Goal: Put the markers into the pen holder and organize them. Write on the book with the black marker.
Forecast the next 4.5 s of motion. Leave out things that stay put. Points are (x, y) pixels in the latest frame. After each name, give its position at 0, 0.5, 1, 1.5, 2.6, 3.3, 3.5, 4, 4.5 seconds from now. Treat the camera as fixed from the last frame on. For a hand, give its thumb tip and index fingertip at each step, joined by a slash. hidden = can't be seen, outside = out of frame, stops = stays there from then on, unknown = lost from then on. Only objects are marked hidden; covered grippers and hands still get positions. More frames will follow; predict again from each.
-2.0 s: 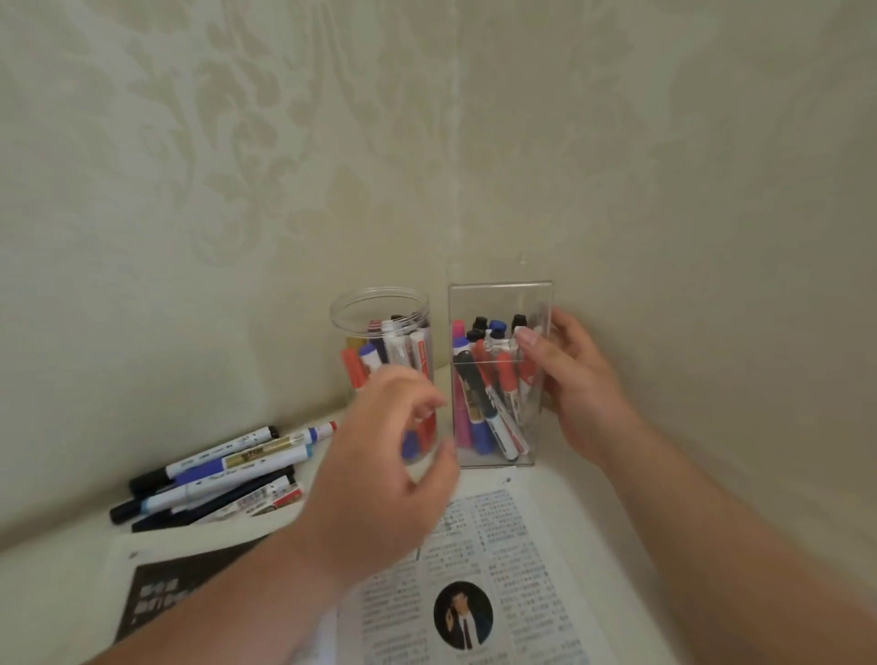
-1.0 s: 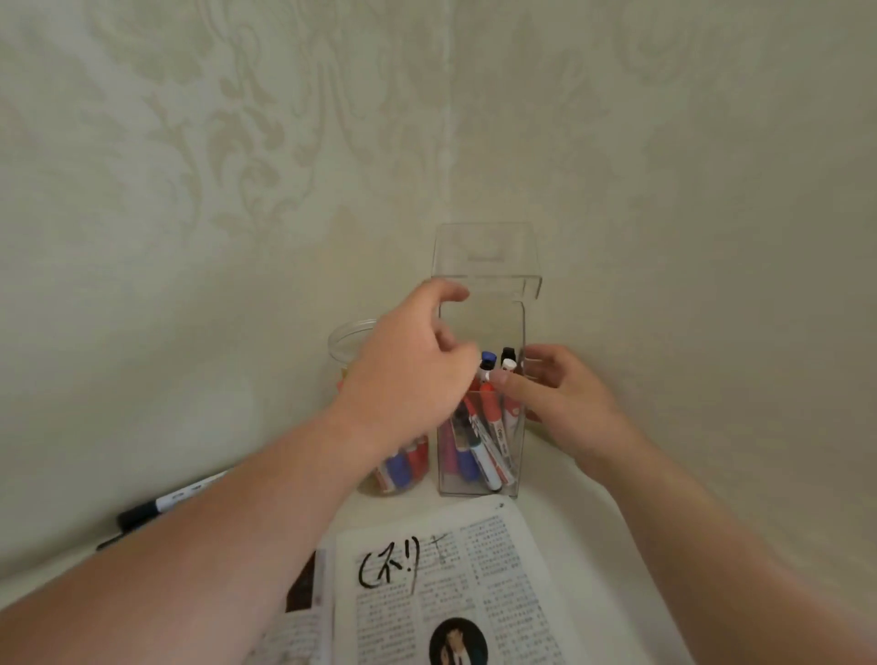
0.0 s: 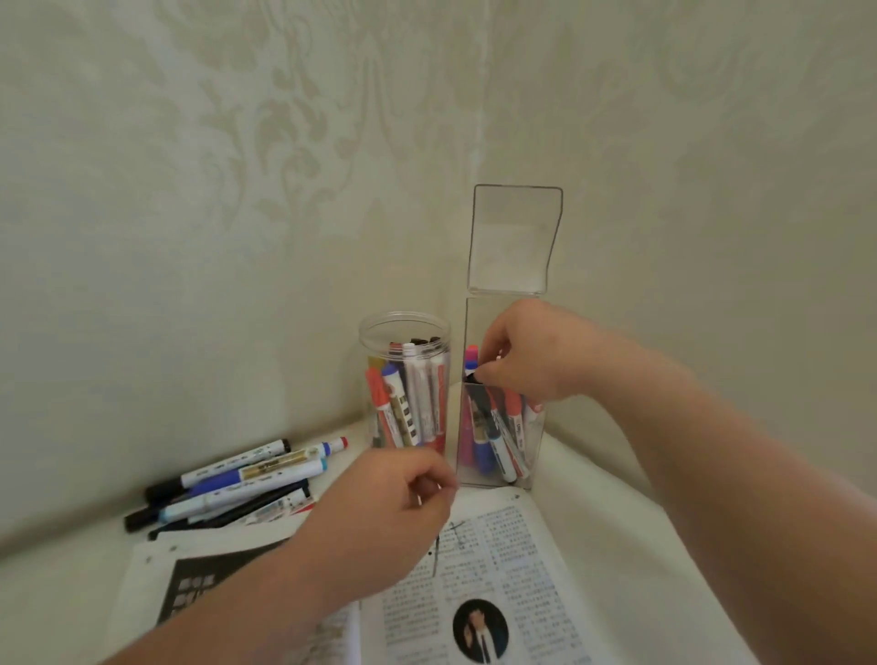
white marker with black cap: (492, 432) (466, 363) (423, 540) (413, 522) (458, 468) (499, 484) (498, 485) stops
left hand: (447, 483)/(459, 492) (399, 476)/(410, 477) (432, 501)/(436, 480) (405, 499)/(402, 457) (437, 492)/(457, 471) (425, 505)/(441, 465) (433, 516)/(438, 492) (436, 523)/(443, 504) (434, 521)/(442, 505)
right hand: (486, 365)/(492, 388) (485, 289)/(485, 299) (398, 444)/(398, 444) (431, 602)/(418, 515) (435, 454)/(445, 473) (466, 515)/(481, 509) (469, 507)/(467, 513) (461, 512)/(470, 518) (460, 503)/(471, 514)

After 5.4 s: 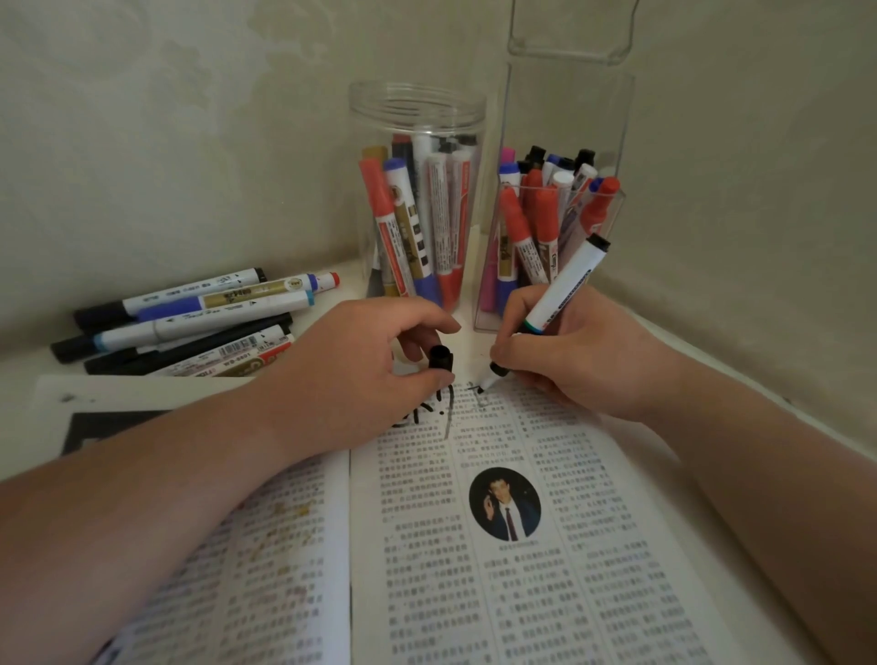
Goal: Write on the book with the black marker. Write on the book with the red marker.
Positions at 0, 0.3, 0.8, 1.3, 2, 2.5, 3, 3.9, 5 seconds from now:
white marker with black cap: (544, 313) (543, 315) (544, 322) (543, 291) (481, 326) (504, 288) (285, 285) (189, 334) (189, 334)
left hand: (452, 374)/(465, 327) (463, 378)/(467, 325) (466, 391)/(450, 369) (492, 411)/(466, 392) (478, 392)/(457, 395) (458, 350)/(455, 347) (225, 294)/(214, 276) (431, 326)/(439, 328) (455, 269)/(467, 265)
right hand: (493, 349)/(508, 359) (491, 358)/(508, 365) (501, 367)/(526, 371) (475, 335)/(492, 344) (446, 372)/(435, 368) (539, 240)/(552, 228) (351, 296)/(341, 287) (546, 134)/(560, 142) (635, 106)/(652, 101)

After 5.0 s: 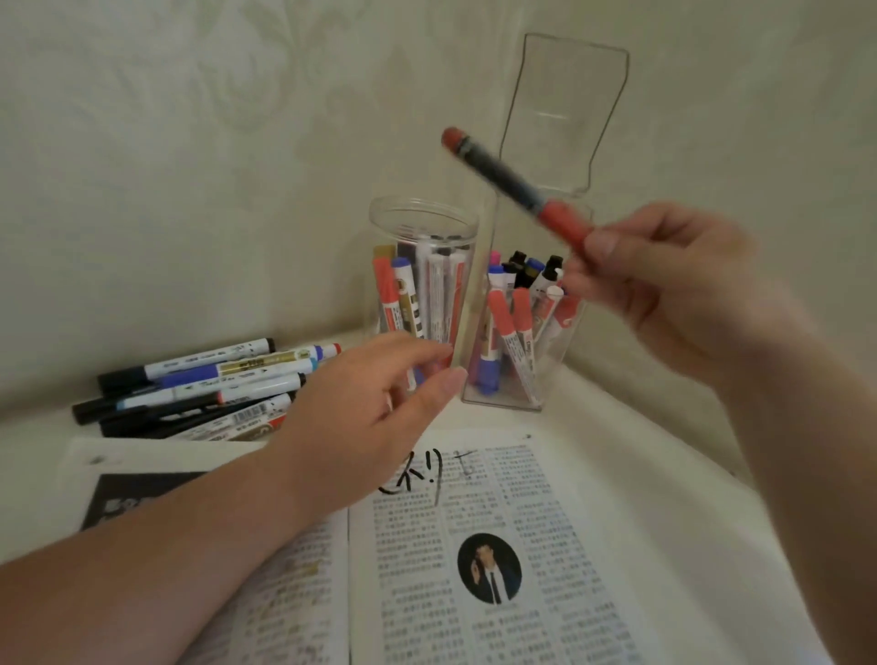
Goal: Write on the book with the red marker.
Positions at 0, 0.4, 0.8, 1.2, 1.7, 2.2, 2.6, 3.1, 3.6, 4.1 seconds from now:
black-barreled marker with red cap: (521, 192) (461, 339) (484, 382) (549, 363) (523, 408) (515, 402) (516, 403) (519, 406) stops
left hand: (456, 360)/(463, 352) (455, 377)/(470, 369) (477, 397)/(506, 381) (461, 370)/(471, 378) (438, 405)/(450, 342) (446, 418)/(462, 377) (453, 417)/(469, 384) (460, 422)/(468, 395) (456, 431)/(460, 407) (455, 433)/(459, 401)
right hand: (592, 249)/(604, 246) (455, 406)/(472, 396) (477, 372)/(470, 371) (544, 318)/(538, 348) (475, 444)/(473, 435) (474, 429)/(483, 437) (472, 426)/(481, 434) (476, 439)/(489, 443) (476, 440)/(483, 446) (481, 449)/(490, 456)

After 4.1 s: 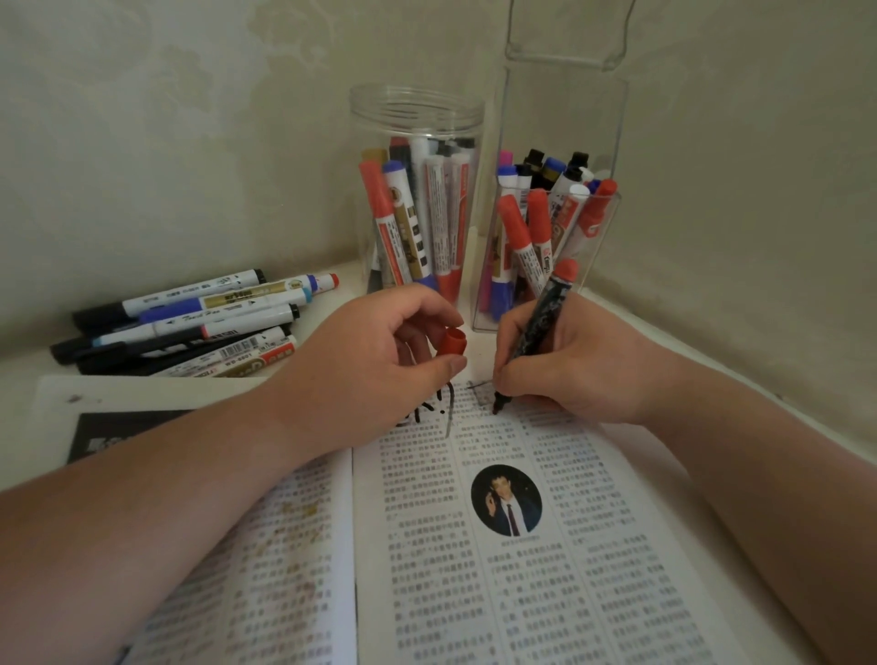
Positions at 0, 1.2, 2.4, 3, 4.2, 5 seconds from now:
black-barreled marker with red cap: (539, 332) (490, 324) (194, 271) (163, 302) stops
red and gold whiteboard marker: hidden hidden hidden hidden outside (484, 275)
left hand: (463, 360)/(466, 325) (481, 393)/(478, 271) (140, 293)/(121, 281) (464, 324)/(455, 332) (448, 293)/(442, 269) (460, 306)/(484, 299)
right hand: (493, 377)/(504, 384) (465, 307)/(462, 305) (228, 232)/(215, 218) (549, 136)/(541, 136) outside (471, 279)/(461, 287)

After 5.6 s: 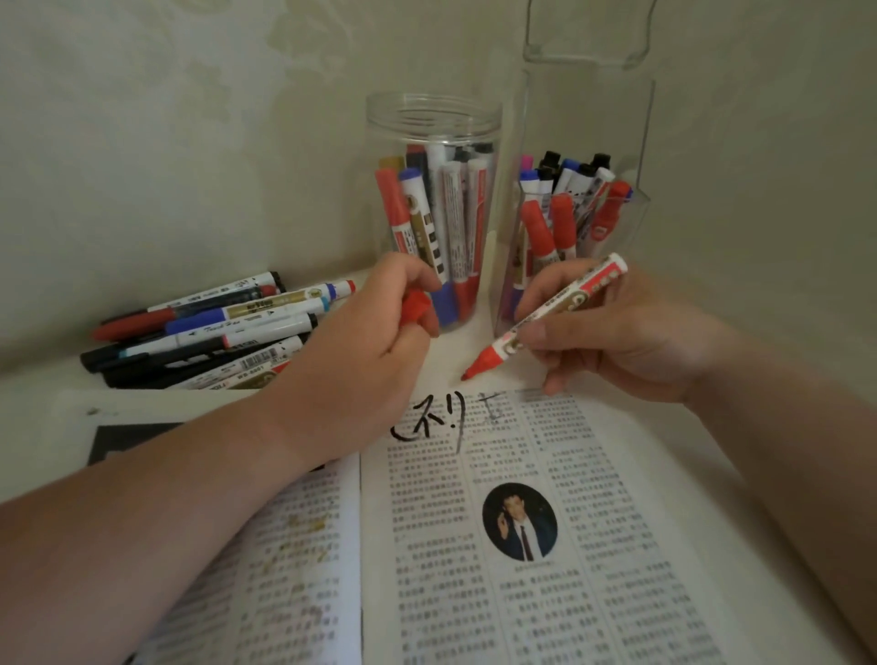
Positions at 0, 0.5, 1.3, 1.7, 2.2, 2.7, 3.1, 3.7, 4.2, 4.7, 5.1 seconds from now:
red and gold whiteboard marker: (545, 315) (550, 316) (546, 318) (554, 310) (551, 319) (551, 319) (553, 325) (566, 276) (515, 317) (500, 322) (487, 303)
left hand: (418, 315)/(453, 294) (481, 351)/(473, 331) (454, 363)/(469, 343) (464, 365)/(474, 339) (475, 360)/(480, 340) (470, 363)/(477, 341) (470, 365)/(475, 326) (491, 391)/(492, 307) (493, 396)/(495, 290) (500, 390)/(492, 303) (473, 365)/(473, 340)
right hand: (526, 343)/(518, 329) (493, 370)/(496, 367) (489, 370)/(503, 369) (498, 366)/(519, 365) (501, 379)/(512, 380) (502, 381)/(523, 375) (502, 393)/(513, 391) (499, 303)/(517, 330) (493, 306)/(496, 305) (472, 309)/(459, 303) (475, 276)/(487, 242)

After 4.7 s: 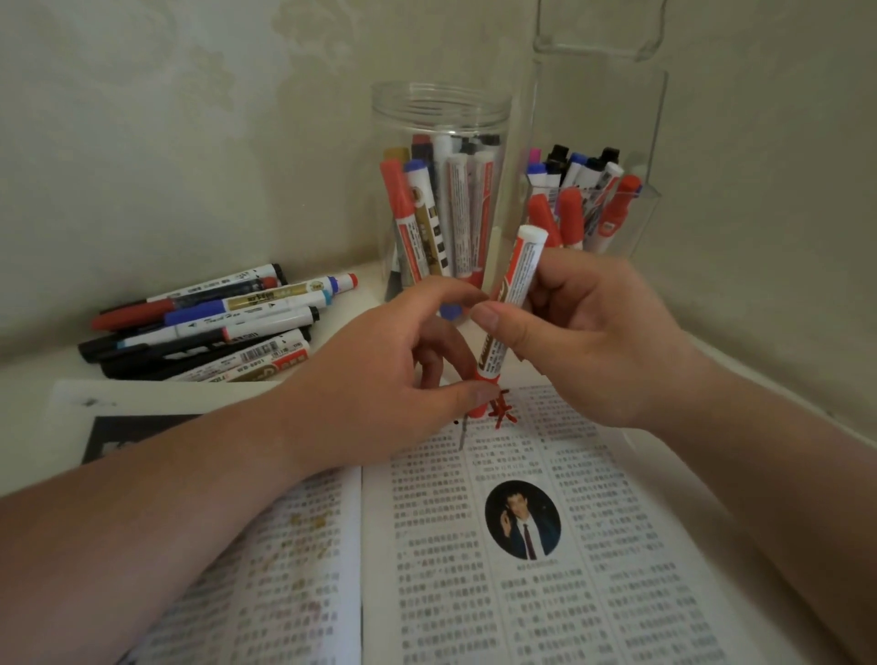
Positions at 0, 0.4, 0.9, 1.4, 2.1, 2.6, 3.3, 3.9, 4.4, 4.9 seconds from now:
red and gold whiteboard marker: (504, 318) (492, 298) (267, 261) (243, 272) (210, 285) stops
white marker with rounded red cap: (611, 219) (611, 219) (611, 219) (611, 219) (608, 228) (622, 166) (497, 332) (588, 296) (569, 308) (616, 226)
left hand: (503, 386)/(497, 298) (477, 361)/(477, 336) (189, 272)/(189, 256) (253, 258)/(254, 265) (438, 320)/(448, 317) (441, 320)/(451, 320) (520, 343)/(511, 364) (447, 262)/(487, 331) (538, 369)/(529, 380) (452, 322)/(492, 316)
right hand: (476, 304)/(463, 297) (481, 269)/(493, 235) (303, 243)/(297, 238) (379, 165)/(354, 162) (599, 158)/(617, 164) (689, 61)/(670, 68) (534, 187)/(524, 198) (634, 163)/(618, 217) (615, 153)/(600, 220) (550, 229)/(553, 282)

